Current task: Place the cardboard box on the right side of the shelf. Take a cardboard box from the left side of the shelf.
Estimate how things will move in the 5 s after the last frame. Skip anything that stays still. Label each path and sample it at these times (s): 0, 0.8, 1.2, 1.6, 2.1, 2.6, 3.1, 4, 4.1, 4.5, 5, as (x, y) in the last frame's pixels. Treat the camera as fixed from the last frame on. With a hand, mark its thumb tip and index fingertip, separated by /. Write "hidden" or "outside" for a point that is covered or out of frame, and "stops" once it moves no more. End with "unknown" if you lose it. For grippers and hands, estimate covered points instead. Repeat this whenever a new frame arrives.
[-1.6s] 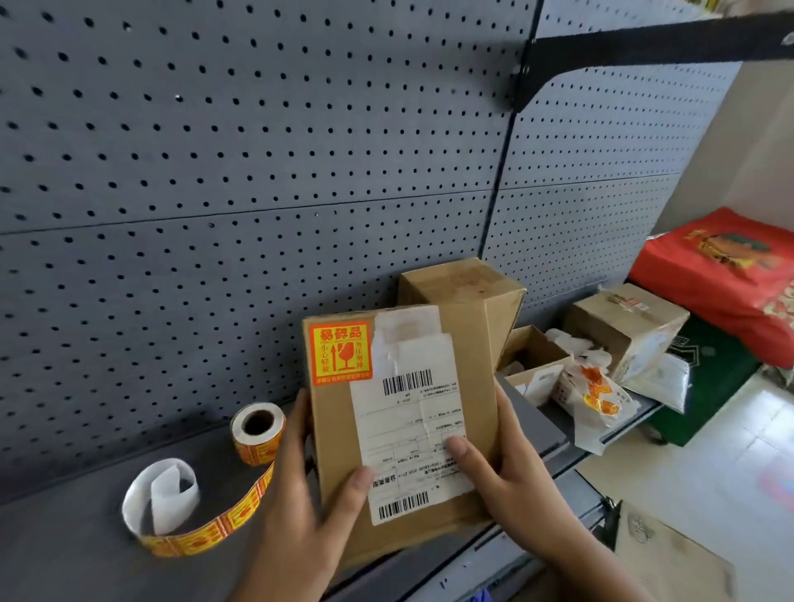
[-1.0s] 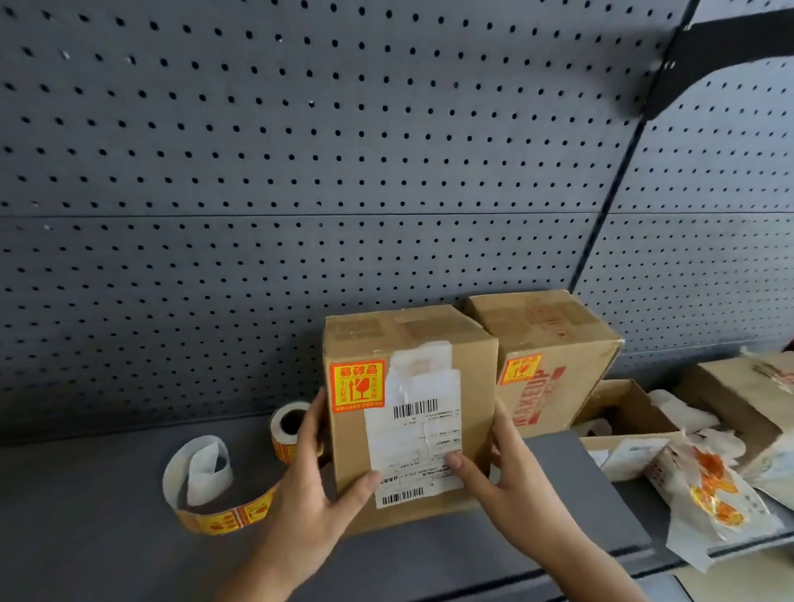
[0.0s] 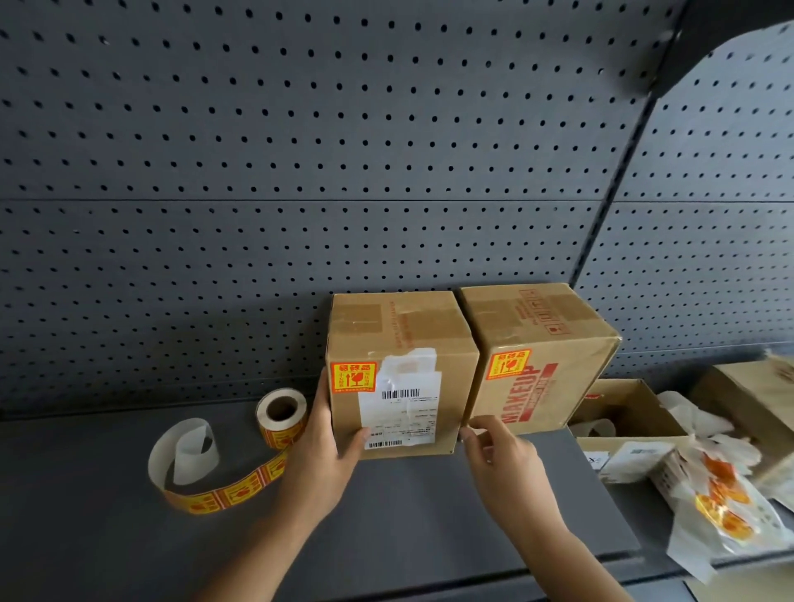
left hand: (368, 428)/(330, 368) (336, 448)/(326, 421) (207, 476)/(204, 469) outside outside unknown
right hand: (466, 430)/(467, 428) (412, 447)/(412, 447) (297, 465)/(300, 461) (108, 548)/(119, 550) outside outside outside outside outside outside outside

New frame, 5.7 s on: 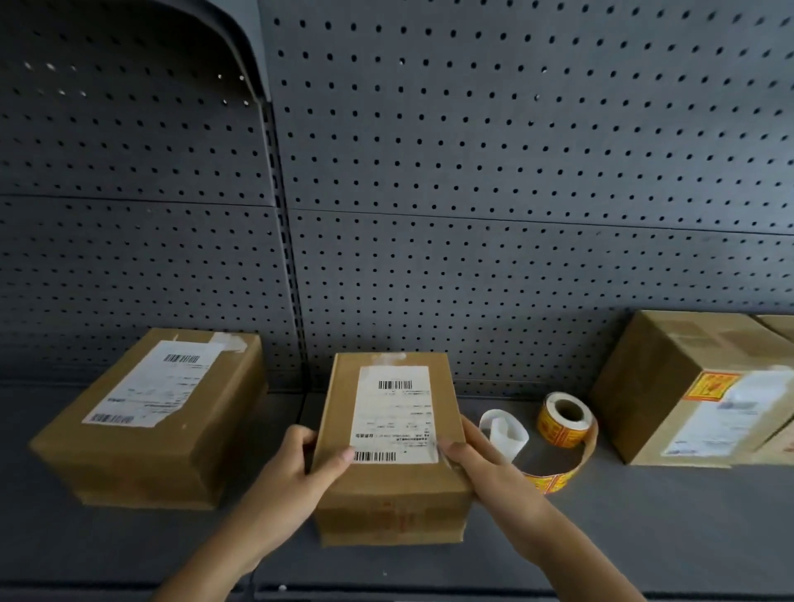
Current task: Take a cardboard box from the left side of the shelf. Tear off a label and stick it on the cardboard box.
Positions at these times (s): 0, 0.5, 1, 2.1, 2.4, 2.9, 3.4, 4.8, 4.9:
roll of yellow fragile labels with loose strip: (564, 421) (564, 421) (569, 419) (541, 416) (531, 426) (533, 418) (535, 417) (550, 421) (556, 424)
yellow and red fragile sticker: hidden hidden hidden (509, 386) (506, 391) (502, 392) (498, 395) (511, 380) (519, 368)
left hand: (353, 439)/(334, 443) (356, 440)/(324, 417) (449, 394)/(452, 374) (487, 375)/(487, 331) (482, 373)/(496, 371) (482, 370)/(486, 361) (483, 374)/(487, 371) stops
right hand: (440, 436)/(430, 410) (469, 419)/(466, 406) (504, 426)/(512, 397) (537, 358)/(517, 341) (510, 389)/(504, 369) (505, 392)/(504, 372) (516, 382)/(502, 373) (539, 360)/(529, 364) (547, 356)/(542, 350)

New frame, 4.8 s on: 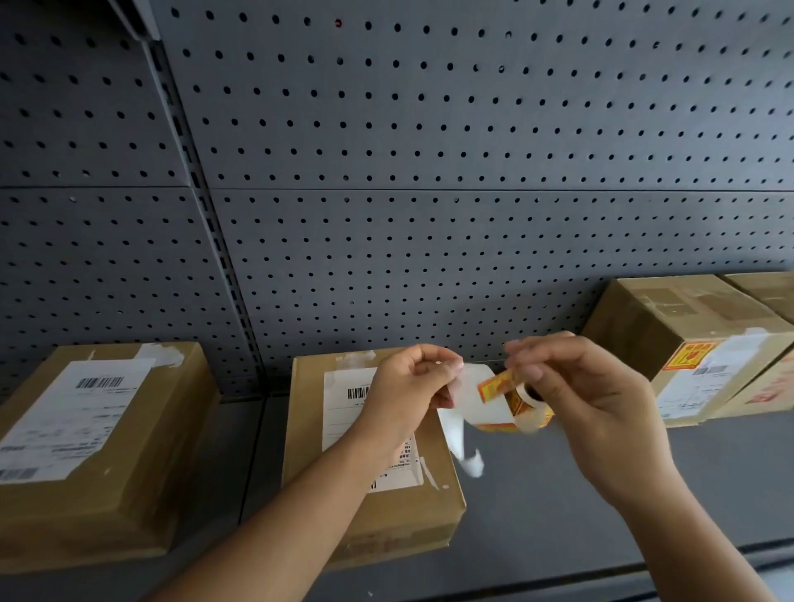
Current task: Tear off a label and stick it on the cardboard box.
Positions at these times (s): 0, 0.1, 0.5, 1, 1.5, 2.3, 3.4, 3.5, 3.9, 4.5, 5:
yellow and red fragile sticker: (498, 386) (506, 371) (504, 359) (461, 331) (368, 390) (309, 372) stops
left hand: (457, 364)/(458, 365) (457, 363)/(459, 365) (474, 365)/(489, 358) (456, 369)/(461, 356) (359, 380)/(362, 396) (300, 366)/(297, 366) (308, 364)/(288, 344) (306, 365)/(291, 344) (307, 363)/(293, 343) (308, 360)/(294, 344) (306, 356)/(311, 352)
right hand: (529, 361)/(518, 366) (537, 355)/(532, 350) (527, 341)/(524, 317) (482, 343)/(484, 318) (383, 370)/(375, 371) (333, 351)/(326, 361) (334, 352)/(329, 347) (334, 352)/(327, 347) (336, 350)/(328, 345) (336, 353)/(331, 347) (323, 355)/(339, 341)

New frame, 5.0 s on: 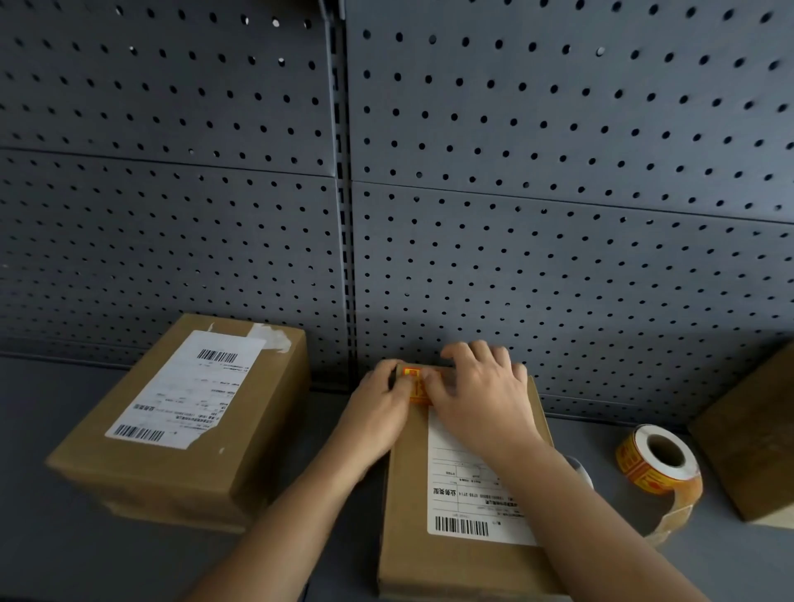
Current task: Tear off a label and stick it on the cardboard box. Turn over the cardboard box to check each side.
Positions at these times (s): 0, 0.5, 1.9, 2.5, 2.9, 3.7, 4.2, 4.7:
cardboard box with shipping label and MAKEUP print: (473, 484) (473, 484) (478, 489) (484, 426) (461, 428) (472, 438) stops
yellow and red fragile sticker: (417, 384) (424, 384) (422, 392) (422, 371) (391, 417) (386, 381) hidden hidden
left hand: (410, 365)/(413, 361) (410, 358)/(411, 371) (423, 447)/(423, 432) (418, 457)/(399, 382) (399, 471)/(360, 415) (436, 529)/(405, 429) (410, 476)/(386, 397) outside/(436, 510)
right hand: (430, 369)/(444, 354) (450, 363)/(445, 371) (540, 460)/(536, 453) (532, 496)/(562, 418) (558, 524)/(547, 466) (595, 442)/(552, 426) (601, 490)/(551, 479) (558, 364)/(518, 359)

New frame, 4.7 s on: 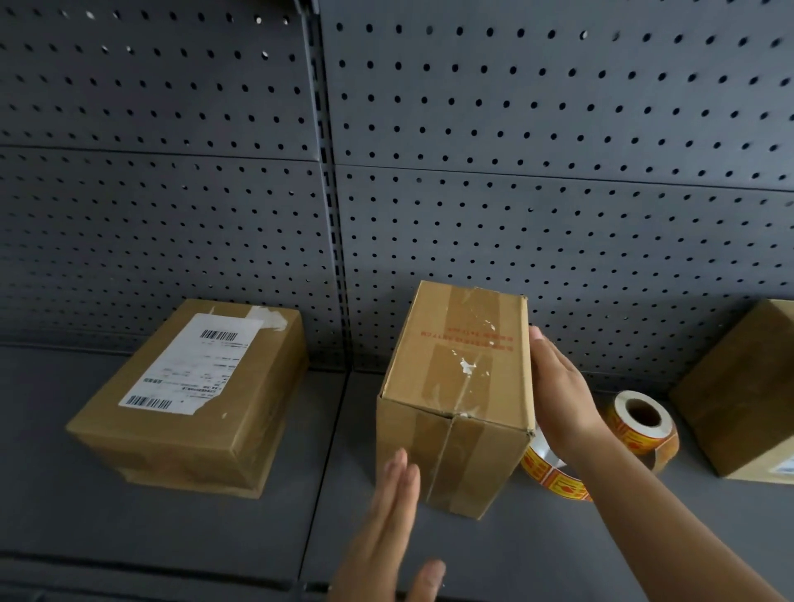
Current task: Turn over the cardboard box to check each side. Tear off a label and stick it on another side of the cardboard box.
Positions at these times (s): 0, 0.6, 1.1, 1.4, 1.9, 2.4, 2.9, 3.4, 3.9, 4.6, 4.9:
cardboard box with shipping label and MAKEUP print: (458, 397) (461, 395) (465, 398) (461, 423) (438, 425) stops
roll of yellow fragile labels with loose strip: (639, 423) (639, 423) (639, 423) (639, 423) (639, 423) (639, 423) (645, 420) (648, 452) (665, 417) (643, 408) (639, 430)
yellow and red fragile sticker: hidden hidden hidden hidden hidden hidden (549, 421) (609, 427) (597, 402) (596, 404) (653, 392)
left hand: (446, 551)/(419, 459) (394, 441)/(403, 394) (403, 425)/(407, 391) (380, 400)/(390, 362) (379, 371)/(385, 379) (385, 367)/(369, 353) (463, 350)/(467, 335) (609, 400)/(601, 396) (583, 373)/(580, 384) (576, 386)/(584, 388) (576, 382)/(582, 378)
right hand: (532, 328)/(496, 326) (563, 450)/(540, 431) (523, 446)/(534, 381) (537, 393)/(522, 365) (494, 374)/(488, 380) (534, 423)/(534, 405) (564, 415)/(550, 412) (628, 416)/(613, 402) (590, 404)/(594, 402) (612, 398)/(607, 410) (686, 389)/(676, 399)

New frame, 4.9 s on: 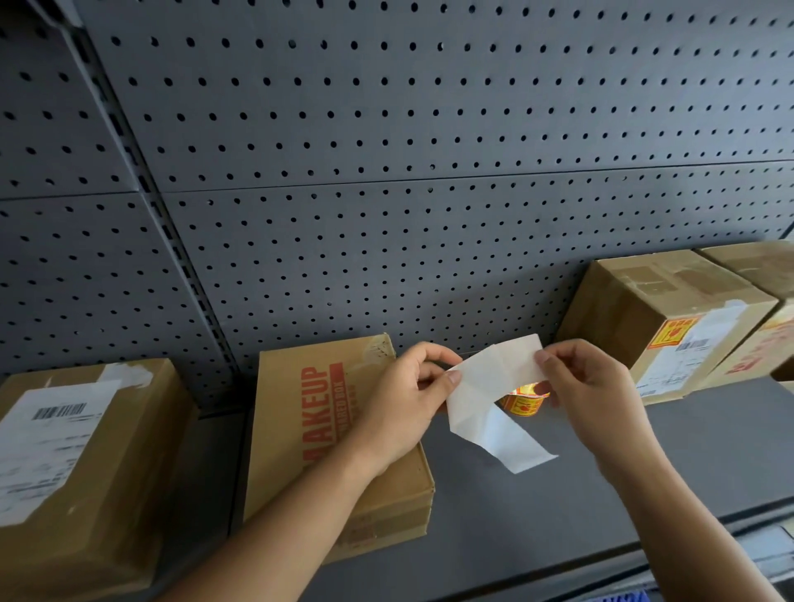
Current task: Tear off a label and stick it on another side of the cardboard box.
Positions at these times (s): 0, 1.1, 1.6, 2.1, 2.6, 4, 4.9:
yellow and red fragile sticker: (519, 361) (376, 362) (289, 370) (283, 358) stops
left hand: (455, 369)/(460, 363) (354, 353)/(369, 356) (272, 358)/(274, 369) (273, 351)/(268, 358) (273, 353)/(264, 363) (259, 347)/(271, 348) (248, 349)/(257, 356)
right hand: (542, 353)/(537, 363) (396, 391)/(401, 346) (310, 355)/(307, 371) (299, 344)/(300, 349) (299, 346)/(301, 333) (301, 346)/(313, 347) (339, 335)/(343, 313)

